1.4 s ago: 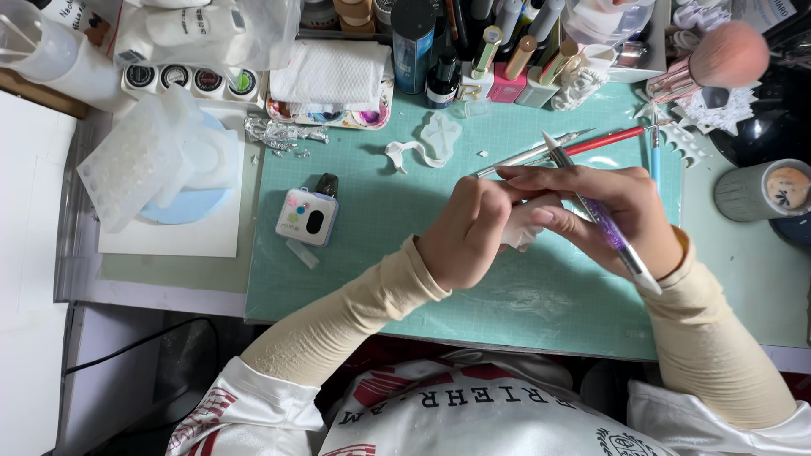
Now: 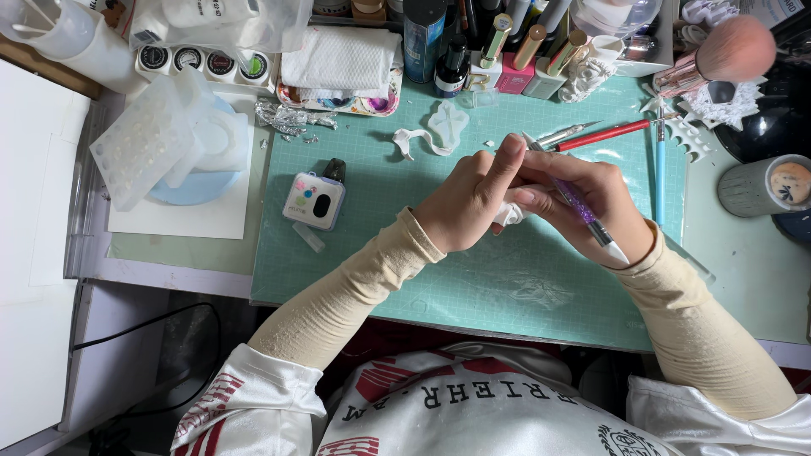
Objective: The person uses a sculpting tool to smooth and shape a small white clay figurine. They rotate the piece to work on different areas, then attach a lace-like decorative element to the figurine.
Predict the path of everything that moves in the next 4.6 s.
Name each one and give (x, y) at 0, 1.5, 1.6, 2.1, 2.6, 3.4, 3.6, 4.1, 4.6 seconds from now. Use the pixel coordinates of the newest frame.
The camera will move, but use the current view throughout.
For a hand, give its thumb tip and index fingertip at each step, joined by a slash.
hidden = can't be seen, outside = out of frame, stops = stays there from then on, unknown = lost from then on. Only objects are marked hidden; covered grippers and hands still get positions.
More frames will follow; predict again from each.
white clay figurine with sculpted eye: (509, 212) (508, 217) (509, 218) (511, 216) (510, 221) (511, 196) (510, 195) stops
left hand: (508, 145)/(530, 206) (514, 191)/(522, 151) (530, 182)/(541, 142) (511, 163)/(528, 185) (526, 164)/(500, 217) (483, 142)/(543, 175) (478, 141)/(537, 175) (480, 137)/(537, 175) (462, 130)/(530, 174)
right hand: (517, 203)/(510, 154) (509, 200)/(500, 145) (511, 203)/(505, 142) (519, 200)/(510, 142) (510, 206)/(498, 149) (520, 182)/(521, 126) (519, 197)/(521, 124) (531, 174)/(531, 114) (533, 166)/(540, 107)

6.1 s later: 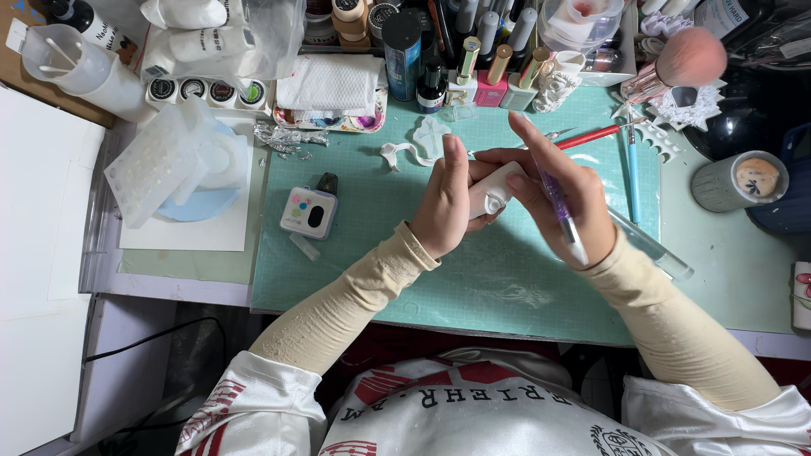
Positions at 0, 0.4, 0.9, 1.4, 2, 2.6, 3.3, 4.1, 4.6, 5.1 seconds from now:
white clay figurine with sculpted eye: (493, 191) (495, 197) (493, 210) (494, 218) (492, 222) (490, 213) (494, 215) (493, 214) (495, 206) (493, 202)
purple glitter sculpting tool: (554, 190) (549, 193) (545, 200) (540, 207) (542, 208) (535, 208) (542, 204) (544, 197) (547, 197) (552, 195)
left hand: (448, 138)/(519, 180) (470, 147)/(515, 188) (483, 164)/(502, 200) (501, 169)/(500, 205) (498, 176)/(514, 191) (490, 158)/(485, 219) (499, 165)/(482, 218) (499, 163)/(484, 218) (485, 151)/(505, 210) (470, 139)/(516, 192)
right hand: (513, 180)/(513, 111) (508, 185)/(505, 127) (497, 203)/(487, 147) (499, 210)/(485, 165) (499, 216)/(485, 176) (498, 204)/(483, 161) (496, 202)/(484, 162) (498, 207)/(482, 149) (513, 201)/(494, 142) (515, 198)/(496, 132)

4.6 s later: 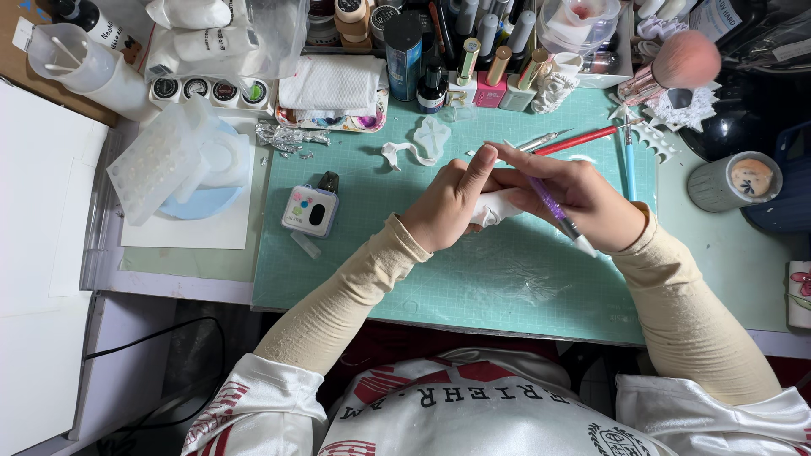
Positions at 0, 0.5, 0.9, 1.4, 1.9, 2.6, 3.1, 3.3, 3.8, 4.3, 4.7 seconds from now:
white clay figurine with sculpted eye: (495, 206) (493, 202) (495, 200) (493, 196) (494, 192) (499, 186) (532, 177) stops
purple glitter sculpting tool: (546, 198) (551, 196) (549, 195) (548, 193) (551, 191) (560, 188) (595, 178) stops
left hand: (485, 152)/(505, 211) (471, 140)/(516, 193) (471, 139)/(515, 192) (464, 132)/(519, 178) (457, 124)/(517, 182) (443, 119)/(512, 189) (540, 211)/(549, 172) (541, 210)/(551, 169) (537, 207)/(546, 176) (538, 210)/(551, 165) (538, 211)/(554, 165)
right hand: (513, 201)/(495, 143) (515, 199)/(497, 134) (507, 196)/(497, 131) (505, 196)/(499, 125) (505, 187)/(501, 116) (519, 170)/(523, 112) (554, 163)/(570, 96) (551, 158)/(563, 99) (550, 163)/(565, 100) (564, 173)/(581, 94) (570, 164)/(586, 95)

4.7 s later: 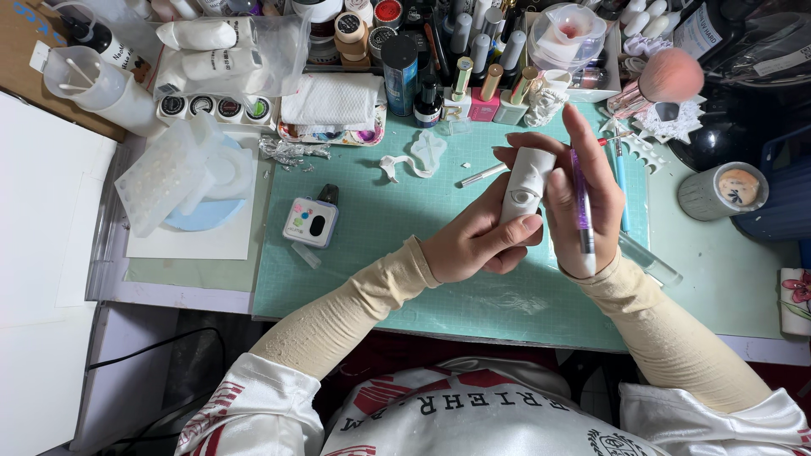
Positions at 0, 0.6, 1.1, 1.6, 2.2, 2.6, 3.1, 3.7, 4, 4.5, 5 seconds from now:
white clay figurine with sculpted eye: (526, 189) (524, 190) (528, 193) (530, 194) (527, 189) (524, 191) (535, 204) (532, 198) (527, 211) (516, 226) (509, 222)
purple glitter sculpting tool: (579, 191) (572, 193) (583, 194) (579, 198) (587, 187) (588, 190) (632, 194) (630, 200) (615, 203) (600, 196) (579, 203)
left hand: (529, 221)/(545, 177) (530, 219)/(540, 166) (533, 226)/(530, 157) (535, 226)/(532, 152) (537, 221)/(536, 180) (542, 222)/(534, 167) (532, 245)/(550, 187) (537, 273)/(539, 166) (533, 253)/(525, 160) (537, 267)/(543, 178) (524, 256)/(534, 175)
right hand: (557, 176)/(570, 111) (553, 179)/(573, 112) (562, 180)/(575, 113) (550, 185)/(557, 137) (540, 180)/(531, 155) (542, 165)/(535, 164) (573, 181)/(568, 181) (572, 175)/(566, 176) (558, 178)/(551, 173) (543, 189)/(541, 157) (520, 207)/(515, 155)

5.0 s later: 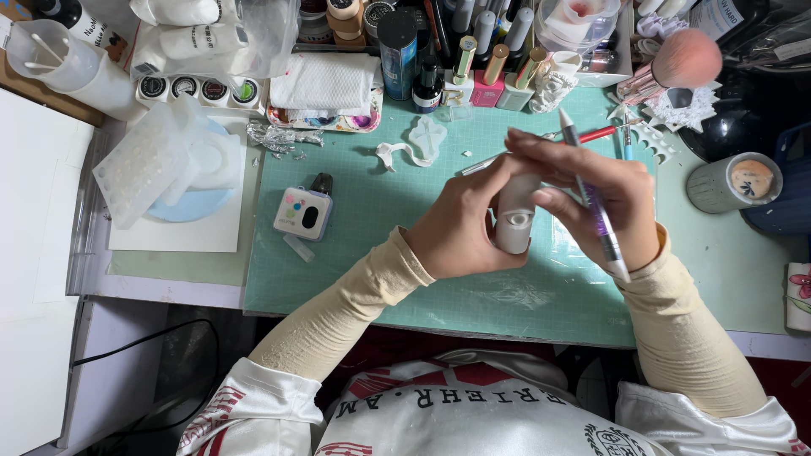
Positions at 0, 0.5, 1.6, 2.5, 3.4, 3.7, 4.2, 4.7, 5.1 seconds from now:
purple glitter sculpting tool: (593, 195) (587, 202) (598, 203) (612, 191) (592, 205) (606, 205) (610, 202) (599, 215) (595, 216)
left hand: (530, 249)/(545, 163) (524, 257)/(535, 164) (517, 245)/(531, 180) (523, 235)/(543, 168) (527, 243)/(534, 162) (532, 248)/(538, 162) (545, 266)/(555, 164) (548, 275)/(553, 170) (545, 269)/(551, 169)
right hand: (529, 197)/(526, 141) (541, 177)/(529, 150) (537, 181)/(527, 155) (550, 177)/(538, 138) (539, 181)/(537, 155) (545, 175)/(541, 150) (557, 167)/(551, 136) (545, 190)/(551, 151) (545, 200)/(551, 138)

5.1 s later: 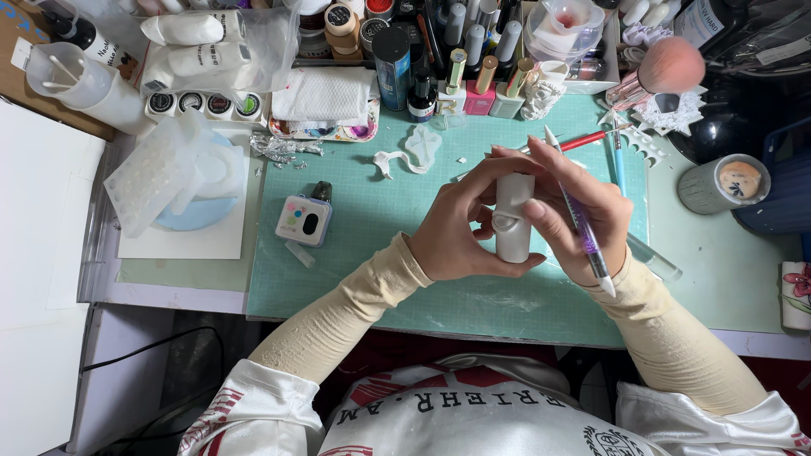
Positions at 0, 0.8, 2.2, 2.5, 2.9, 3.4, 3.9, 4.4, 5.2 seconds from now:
white clay figurine with sculpted eye: (512, 218) (491, 189) (518, 195) (519, 199) (516, 190) (516, 172) (510, 184) (507, 182) (511, 175)
purple glitter sculpting tool: (578, 213) (567, 209) (624, 164) (627, 161) (627, 161) (619, 168) (588, 185) (589, 184) (593, 178)
left hand: (534, 266)/(536, 170) (523, 223)/(497, 138) (530, 242)/(528, 129) (530, 252)/(527, 131) (535, 239)/(530, 131) (499, 203)/(519, 132) (486, 209)/(518, 148) (480, 208)/(513, 151) (487, 210)/(513, 140)
right hand: (531, 199)/(533, 140) (531, 185)/(529, 135) (549, 163)/(554, 133) (554, 168)/(560, 135) (560, 148)/(570, 115) (552, 154)/(555, 118) (530, 167)/(532, 145) (535, 166)/(528, 146) (542, 151)/(531, 132)

